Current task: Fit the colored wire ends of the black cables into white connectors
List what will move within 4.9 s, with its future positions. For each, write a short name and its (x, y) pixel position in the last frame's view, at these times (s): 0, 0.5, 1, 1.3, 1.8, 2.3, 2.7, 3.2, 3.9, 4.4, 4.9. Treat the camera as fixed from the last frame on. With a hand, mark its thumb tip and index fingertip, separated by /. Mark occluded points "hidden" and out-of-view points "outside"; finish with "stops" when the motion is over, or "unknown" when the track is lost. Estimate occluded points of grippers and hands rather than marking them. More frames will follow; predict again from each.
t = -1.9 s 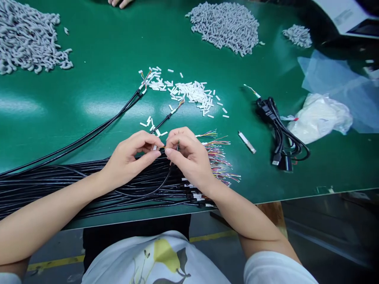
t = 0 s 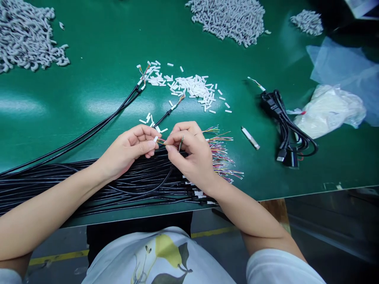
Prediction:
left hand: (162, 143)/(160, 138) (162, 145)/(159, 141) (158, 139)/(156, 138) (156, 138)/(155, 132) (154, 135)/(152, 132) (156, 144)/(156, 139) (154, 142)/(158, 148) (154, 144)/(159, 148) (156, 142)/(161, 135) (160, 147)/(158, 133) (157, 143)/(153, 131)
right hand: (168, 145)/(168, 149) (169, 146)/(168, 150) (165, 143)/(164, 145) (164, 145)/(161, 139) (171, 137)/(174, 135) (169, 135)/(172, 137) (178, 140)/(167, 146) (181, 139)/(172, 144) (177, 141)/(167, 147) (169, 146)/(158, 147) (160, 150)/(160, 149)

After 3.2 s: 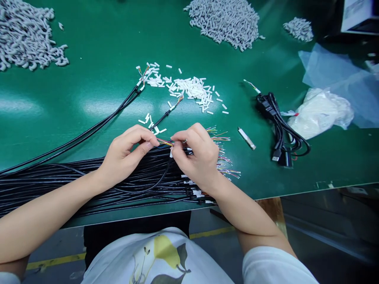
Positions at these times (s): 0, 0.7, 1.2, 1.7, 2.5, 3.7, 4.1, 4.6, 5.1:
small white connector: hidden (149, 138) (151, 140) (152, 138) (157, 145) (157, 142) (154, 139) (157, 141) (158, 143)
left hand: (154, 143)/(158, 147) (156, 141)/(160, 135) (159, 147)/(158, 133) (156, 143)/(153, 132) (161, 148)/(162, 141) (160, 146)/(157, 139) (158, 145)/(158, 137) (158, 146)/(154, 150) (159, 141)/(161, 135)
right hand: (180, 139)/(172, 144) (176, 141)/(167, 147) (168, 146)/(157, 147) (160, 149)/(160, 148) (168, 145)/(167, 152) (166, 145)/(163, 147) (165, 142)/(165, 145) (164, 147)/(163, 152) (167, 147)/(165, 152)

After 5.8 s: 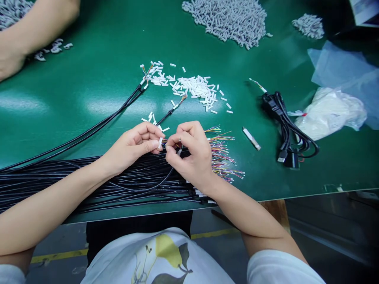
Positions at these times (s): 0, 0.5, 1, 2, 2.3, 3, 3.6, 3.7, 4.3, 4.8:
small white connector: (160, 143) (163, 144) (157, 138) (154, 136) (156, 139) (161, 144) (161, 143) (160, 145) stops
left hand: (163, 143)/(163, 137) (166, 148)/(164, 141) (160, 142)/(160, 133) (162, 139)/(159, 135) (160, 138)/(157, 143) (165, 149)/(164, 138) (167, 150)/(164, 140) stops
right hand: (171, 145)/(169, 150) (171, 144)/(170, 150) (169, 140)/(170, 138) (169, 135)/(169, 136) (164, 144)/(163, 142) (172, 145)/(169, 150) stops

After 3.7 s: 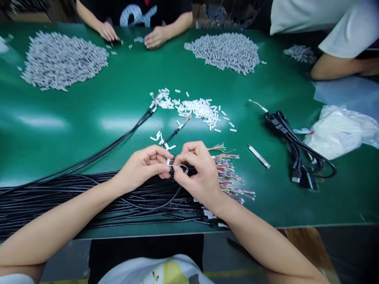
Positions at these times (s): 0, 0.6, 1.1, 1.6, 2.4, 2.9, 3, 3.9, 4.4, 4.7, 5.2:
black cable with colored wire ends: (166, 204) (167, 206) (168, 206) (168, 206) (166, 203) (167, 204) (167, 202) (167, 203) (163, 151) (152, 135) (141, 123)
pair of black cables with white connectors: (113, 146) (113, 146) (113, 146) (113, 146) (113, 146) (113, 146) (113, 146) (113, 146) (113, 146) (113, 146) (131, 137)
black cable with white connector: (171, 136) (171, 136) (171, 136) (171, 136) (171, 136) (171, 136) (171, 136) (171, 136) (171, 136) (171, 136) (147, 120)
left hand: (174, 168)/(171, 159) (173, 170)/(170, 160) (175, 170)/(170, 160) (177, 173)/(168, 163) (168, 162)/(169, 164) (171, 160)/(172, 155) (171, 160)/(172, 155) (172, 165)/(171, 157) (151, 154)/(155, 148) (144, 147)/(147, 134) (132, 139)/(136, 128)
right hand: (178, 164)/(176, 168) (178, 164)/(177, 169) (179, 164)/(178, 170) (176, 165)/(174, 171) (174, 164)/(172, 167) (176, 165)/(174, 169) (178, 164)/(175, 168) (176, 164)/(174, 168) (208, 129)/(212, 126) (200, 136)/(199, 131) (184, 149)/(183, 151)

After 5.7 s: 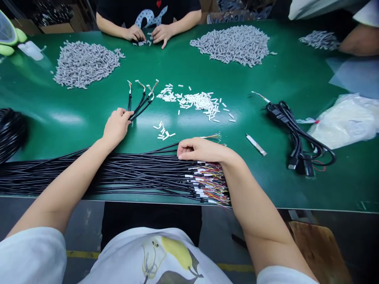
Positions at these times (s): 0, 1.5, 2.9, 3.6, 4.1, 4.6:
black cable with colored wire ends: hidden (167, 147) (161, 177) (163, 176) stops
left hand: (131, 122)/(133, 114) (152, 153)/(163, 152) (175, 141)/(173, 138) (173, 139)/(169, 139) (174, 140)/(169, 141) (171, 127)/(172, 137)
right hand: (180, 157)/(182, 159) (189, 116)/(185, 114) (168, 149)/(169, 160) (167, 147)/(172, 151) (167, 146)/(173, 151) (172, 137)/(175, 149)

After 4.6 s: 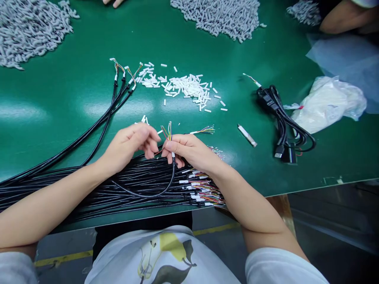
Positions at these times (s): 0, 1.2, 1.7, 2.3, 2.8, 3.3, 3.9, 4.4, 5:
black cable with colored wire ends: (155, 196) (163, 182) (165, 180) (164, 182) (164, 181) (164, 182) (162, 176) (163, 178) (163, 180)
small white connector: hidden hidden (159, 143) (162, 147) (160, 144) (162, 147) (153, 137) (153, 136) hidden
left hand: (157, 132)/(159, 142) (153, 140)/(151, 141) (163, 147)/(162, 141) (168, 152)/(164, 148) (166, 148)/(161, 143) (168, 151)/(164, 148) (159, 139)/(160, 133) (159, 133)/(158, 138) (157, 134)/(156, 140)
right hand: (160, 144)/(165, 155) (166, 140)/(171, 142) (172, 145)/(172, 150) (171, 147)/(169, 152) (172, 144)/(171, 150) (171, 146)/(169, 151) (173, 128)/(167, 128) (175, 123)/(173, 128) (175, 125)/(175, 130)

